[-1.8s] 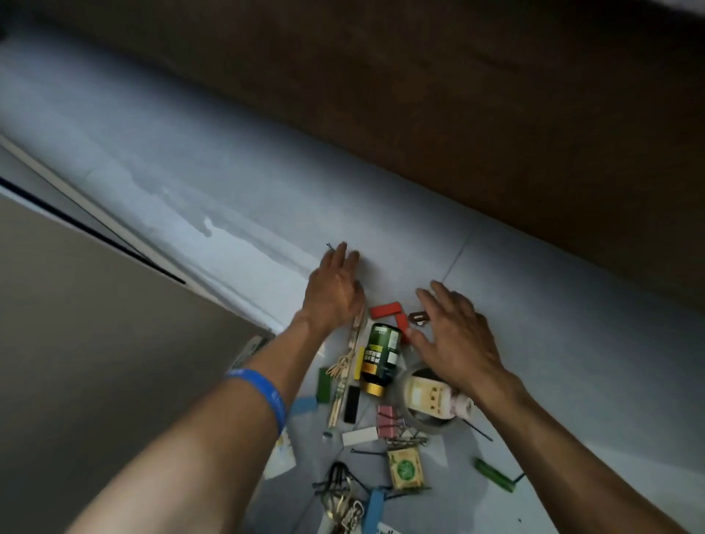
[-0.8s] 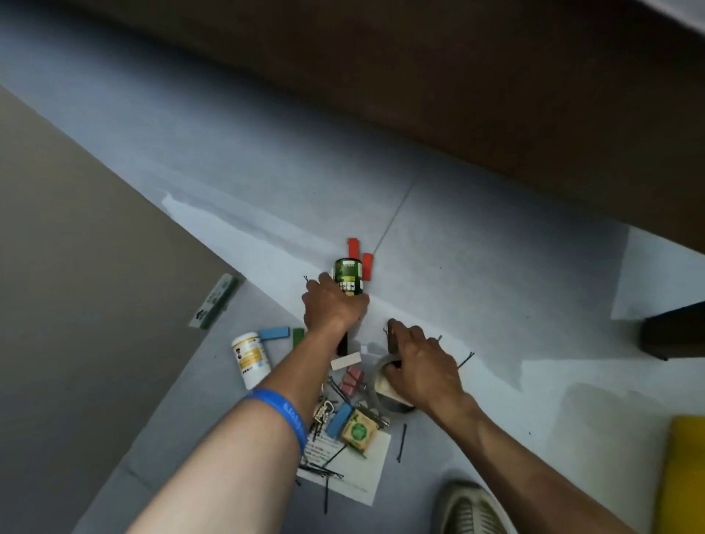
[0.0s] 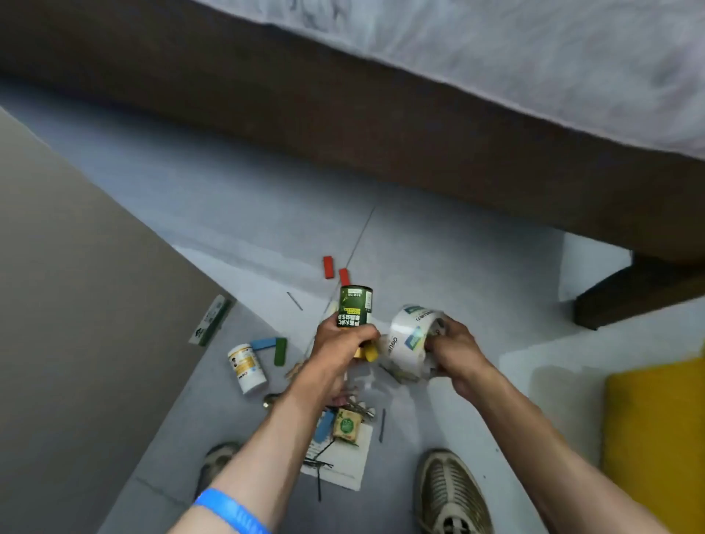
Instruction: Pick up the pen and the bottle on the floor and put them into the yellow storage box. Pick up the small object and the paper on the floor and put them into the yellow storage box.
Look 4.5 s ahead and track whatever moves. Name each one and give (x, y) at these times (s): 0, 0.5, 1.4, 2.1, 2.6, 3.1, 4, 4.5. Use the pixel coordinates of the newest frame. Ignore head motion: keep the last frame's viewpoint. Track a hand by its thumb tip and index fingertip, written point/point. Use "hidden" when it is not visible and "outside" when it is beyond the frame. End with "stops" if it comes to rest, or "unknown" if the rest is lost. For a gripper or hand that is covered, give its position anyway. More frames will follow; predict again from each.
dark green bottle with gold cap: (355, 309) outside hidden hidden hidden hidden hidden hidden
clear tape roll: (413, 342) outside hidden hidden hidden hidden hidden hidden
small white bottle with pink cap: (432, 340) (471, 318) stops
red block: (328, 266) (328, 266) (328, 266) (344, 287) (356, 303) (334, 323) (335, 377) (352, 384)
red block: (345, 277) (345, 277) (345, 277) (350, 302) (354, 321) (329, 339) (330, 382) (347, 390)
left hand: (383, 337)/(376, 325) outside (400, 343)/(404, 339) (292, 303)/(299, 302) (298, 311)/(298, 307) (310, 329)/(320, 324) (336, 353)/(340, 355) (350, 356)/(356, 358)
right hand: (421, 341)/(418, 324) outside (469, 363)/(461, 353) (337, 281)/(329, 278) (350, 297)/(348, 287) (326, 302)/(314, 306) (428, 359)/(421, 351) (401, 354)/(402, 361)

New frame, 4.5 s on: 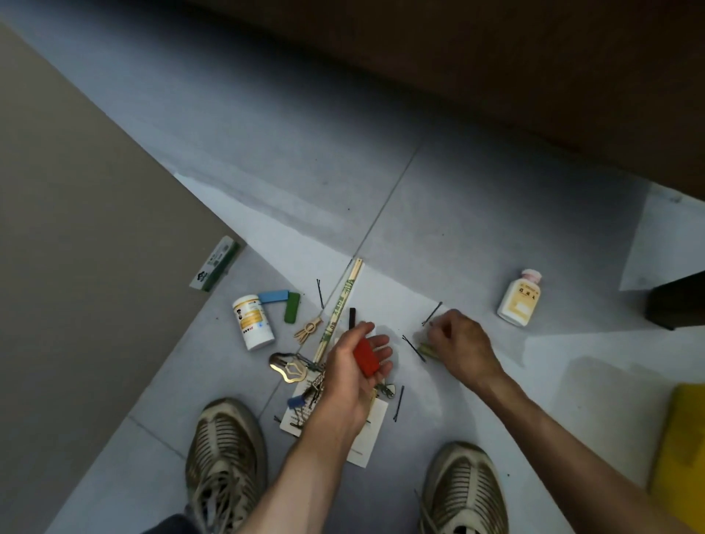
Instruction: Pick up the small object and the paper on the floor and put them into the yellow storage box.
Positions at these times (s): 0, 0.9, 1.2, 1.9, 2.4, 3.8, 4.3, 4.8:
red block: (369, 356) (377, 339) (350, 348) (297, 390) (292, 384) outside hidden hidden
red block: (362, 360) (370, 344) (342, 353) (292, 397) (288, 389) outside hidden hidden
blue block: (333, 394) (333, 394) (333, 394) (333, 394) (335, 365) outside hidden hidden
left hand: (372, 326)/(378, 328) (362, 309)/(381, 313) (335, 319)/(356, 322) (288, 358)/(304, 359) (282, 354)/(300, 355) outside outside (472, 328)/(478, 331)
right hand: (431, 329)/(431, 337) (406, 340)/(404, 352) (395, 392)/(404, 401) (329, 401)/(331, 336) (321, 388)/(341, 342) outside unknown

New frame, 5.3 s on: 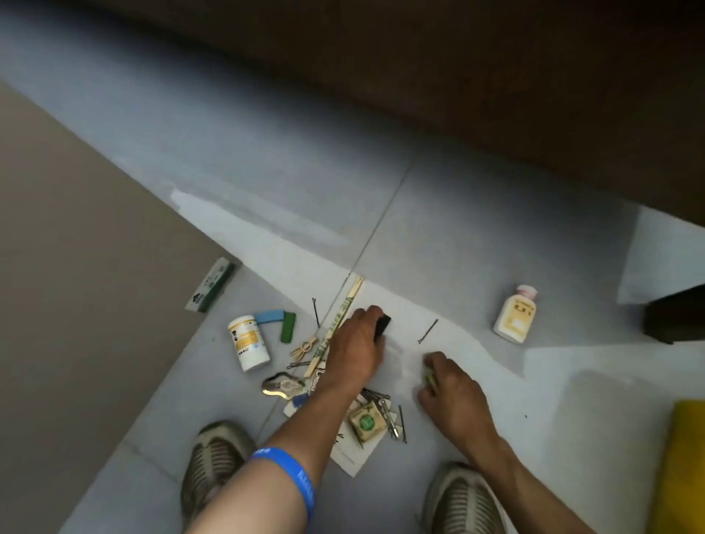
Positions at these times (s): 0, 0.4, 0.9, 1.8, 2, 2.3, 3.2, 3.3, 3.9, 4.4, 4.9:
white pill bottle with yellow label: (249, 342) (249, 342) (249, 342) (249, 342) (249, 342) (249, 342) (249, 342) (249, 342) (249, 342) (246, 345) (273, 331)
black block: (381, 326) hidden hidden (310, 423) (311, 421) (324, 397) hidden hidden hidden hidden (231, 384)
small tan box with green logo: (367, 422) (367, 422) (367, 422) (361, 406) (362, 403) (344, 381) (231, 386) (182, 381) (176, 397) (209, 363) (201, 372)
green battery: (431, 381) hidden hidden hidden hidden hidden (101, 410) (101, 410) (132, 391) (161, 350) (147, 352)
left hand: (384, 335)/(377, 316) (314, 335)/(321, 343) (309, 345)/(304, 346) (319, 394)/(323, 394) (318, 387)/(324, 390) (307, 358)/(342, 366) (250, 370)/(238, 368) (210, 366)/(195, 370) (196, 398)/(183, 392) (240, 359)/(232, 357) (232, 361)/(226, 354)
right hand: (423, 383)/(422, 368) (371, 351)/(368, 350) (384, 406)/(400, 414) (345, 415)/(372, 395) (355, 418)/(372, 393) (325, 394)/(347, 361) (290, 329)/(276, 309) (283, 334)/(272, 316) (282, 321)/(277, 308) (266, 336)/(259, 320) (282, 314)/(279, 331)

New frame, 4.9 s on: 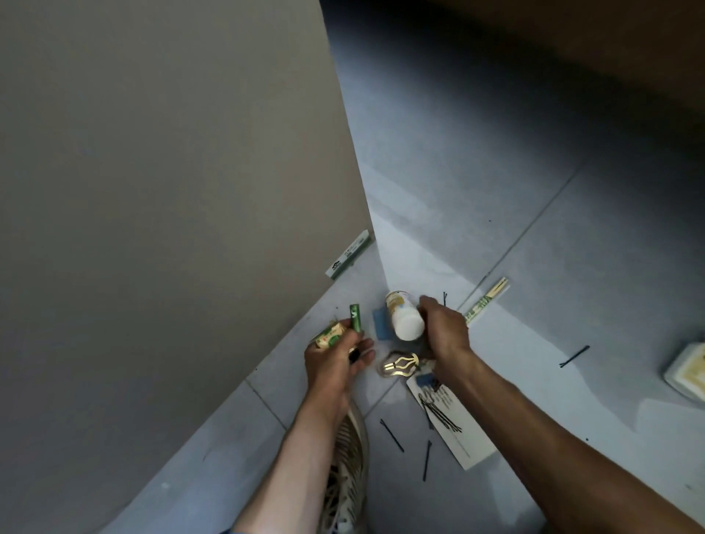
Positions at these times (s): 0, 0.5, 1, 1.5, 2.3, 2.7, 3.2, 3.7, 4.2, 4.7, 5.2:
white pill bottle with yellow label: (404, 315) (399, 313) (429, 328) outside hidden hidden hidden hidden hidden hidden hidden
wrapped chopsticks: (479, 307) (479, 307) (479, 307) (479, 307) (479, 307) (479, 307) (457, 310) (399, 327) (396, 343) (481, 369) (425, 379)
blue block: (381, 324) (380, 324) (417, 302) outside hidden hidden hidden hidden hidden hidden hidden
small tan box with green logo: (329, 337) (330, 334) (367, 300) outside hidden hidden hidden hidden hidden hidden hidden
green battery: (356, 318) (351, 316) (402, 290) hidden hidden hidden hidden hidden hidden hidden hidden
large gold hair clip: (400, 364) (400, 364) (400, 364) (400, 364) (400, 364) (400, 364) (399, 363) (398, 362) (418, 372) (491, 424) (441, 424)
left hand: (362, 335)/(356, 326) (358, 330)/(352, 327) (403, 304)/(396, 295) outside outside (489, 374)/(489, 362) (454, 339)/(443, 338) (406, 360)/(391, 354) (419, 381)/(419, 368) (496, 395)/(514, 395) (450, 399)/(457, 394)
right hand: (417, 300)/(409, 316) (382, 319)/(397, 319) (423, 319)/(424, 320) unknown

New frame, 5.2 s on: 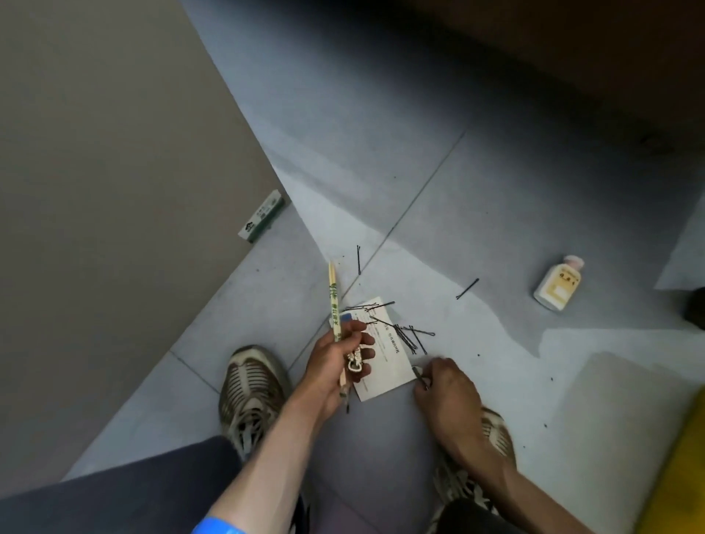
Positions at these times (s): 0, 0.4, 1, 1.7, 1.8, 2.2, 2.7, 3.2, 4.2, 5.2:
wrapped chopsticks: (336, 319) (358, 329) (310, 328) (306, 317) (297, 316) (300, 317) (259, 310) (250, 309) (355, 281) (370, 291)
printed paper card: (374, 349) (374, 349) (366, 350) (371, 242) (358, 235) (427, 266) (414, 294) (351, 354) (440, 339) (423, 340)
large gold hair clip: (355, 359) (344, 365) (329, 374) (327, 365) (322, 362) (322, 369) (290, 351) (283, 352) hidden hidden
silver metal hair clip: (422, 377) (382, 336) hidden hidden hidden hidden hidden hidden hidden hidden
bunch of black bobby pins: (365, 353) (365, 353) (365, 353) (365, 353) (365, 353) (365, 353) (365, 353) (380, 338) (396, 327) (415, 329)
left hand: (361, 335)/(366, 330) (369, 325)/(393, 329) (329, 335)/(337, 344) (325, 329)/(334, 328) (319, 329)/(328, 326) (321, 333)/(329, 331) (283, 318)/(290, 312) (277, 321)/(283, 314) (360, 300)/(364, 295) (381, 317)/(391, 315)
right hand: (415, 377)/(422, 380) (378, 341)/(381, 342) (383, 364)/(403, 341) (418, 272)/(399, 252) (402, 256)/(384, 237) (476, 305)/(458, 277) (448, 346)/(433, 319) (389, 389)/(375, 362) (454, 361)/(450, 347) (428, 367)/(426, 345)

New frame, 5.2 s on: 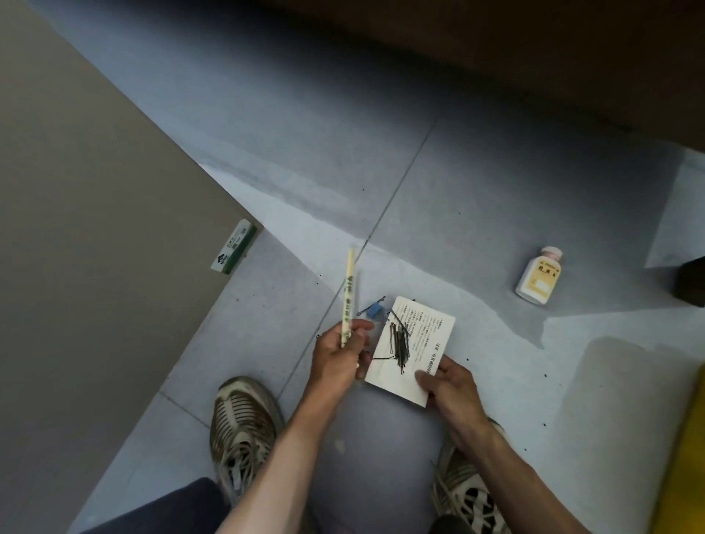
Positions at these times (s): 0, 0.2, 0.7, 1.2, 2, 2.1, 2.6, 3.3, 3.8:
wrapped chopsticks: (347, 308) (323, 304) (355, 308) (325, 300) (286, 315) (294, 318) (301, 315) (297, 319) (297, 325)
printed paper card: (410, 350) (418, 342) (387, 331) (426, 340) (430, 315) stops
bunch of black bobby pins: (399, 340) (404, 335) (370, 335) (354, 353) (308, 369) (315, 370) (327, 350) (325, 357) (324, 365)
left hand: (361, 334)/(371, 330) (331, 316)/(351, 327) (360, 307)/(384, 311) (335, 305)/(354, 330) (299, 321)/(313, 341) (307, 326)/(320, 340) (316, 313)/(331, 325) (317, 323)/(327, 333) (316, 330)/(327, 340)
right hand: (417, 378)/(412, 355) (427, 369)/(421, 344) (406, 352)/(394, 337) (439, 354)/(429, 336) (347, 311)/(334, 294) (366, 330)/(354, 321) (321, 341)/(317, 343) (422, 336)/(422, 310) (409, 332)/(408, 317)

